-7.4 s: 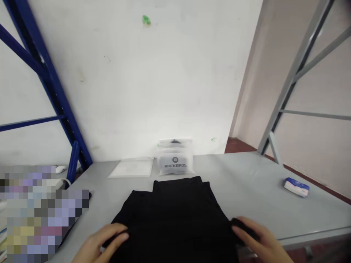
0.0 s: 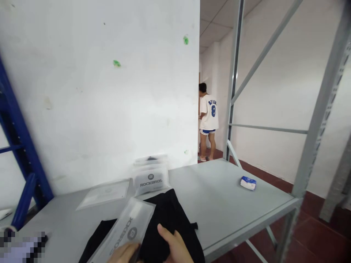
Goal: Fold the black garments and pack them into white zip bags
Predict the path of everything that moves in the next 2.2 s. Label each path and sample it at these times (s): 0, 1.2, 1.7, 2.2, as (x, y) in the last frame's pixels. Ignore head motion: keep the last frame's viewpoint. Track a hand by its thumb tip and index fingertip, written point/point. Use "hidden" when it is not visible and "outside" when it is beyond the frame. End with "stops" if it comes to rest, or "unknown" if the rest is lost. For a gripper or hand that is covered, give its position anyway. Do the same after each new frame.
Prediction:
white ROCKBROS zip bag: hidden hidden (113, 219) (117, 236)
black garment: (158, 235) (145, 240) (140, 249) (141, 235)
right hand: (161, 226)/(159, 222) (145, 253)/(147, 243) (137, 259)/(130, 229) (132, 240)/(129, 222)

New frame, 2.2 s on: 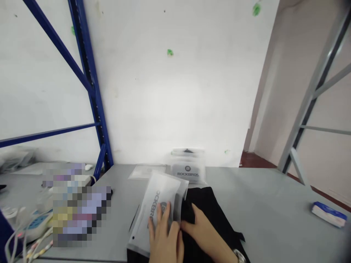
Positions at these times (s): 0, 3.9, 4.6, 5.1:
white ROCKBROS zip bag: (159, 209) (188, 177) stops
black garment: (217, 219) (183, 228) (189, 222) (180, 235)
left hand: (173, 233)/(177, 228) (143, 217)/(140, 214) (165, 205)/(174, 203) unknown
right hand: (180, 219)/(176, 202) (227, 224)/(225, 221) (222, 201)/(215, 202) (225, 221)/(231, 226)

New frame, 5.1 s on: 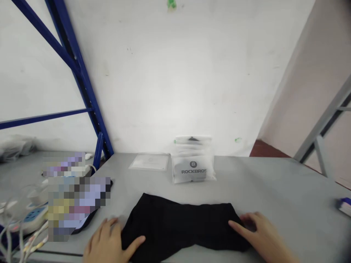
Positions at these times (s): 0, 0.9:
black garment: (184, 225) (172, 219)
right hand: (235, 218)/(241, 222) (202, 202)/(200, 197)

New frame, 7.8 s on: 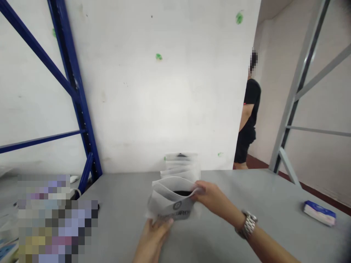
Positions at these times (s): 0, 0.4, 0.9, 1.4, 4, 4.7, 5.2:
white ROCKBROS zip bag: (180, 174) (180, 174) (184, 162) (184, 160) (182, 166) stops
white ROCKBROS zip bag: (175, 184) (182, 176) (182, 172) (182, 170) (181, 184) stops
white ROCKBROS zip bag: (174, 205) (185, 192) (183, 180) (183, 181) (137, 184) stops
black garment: (181, 201) (186, 192) (183, 183) (182, 184) (179, 234) (174, 226) (192, 250)
left hand: (170, 217)/(158, 206) (173, 199)/(164, 181) (174, 174)/(170, 171) (169, 176)/(163, 171) (168, 220)/(168, 216) (147, 223)/(150, 225) unknown
right hand: (193, 197)/(190, 197) (196, 193)/(206, 176) (185, 185)/(195, 175) (191, 182)/(197, 170) (195, 242)/(197, 213) (210, 210)/(208, 211) (242, 247)/(223, 222)

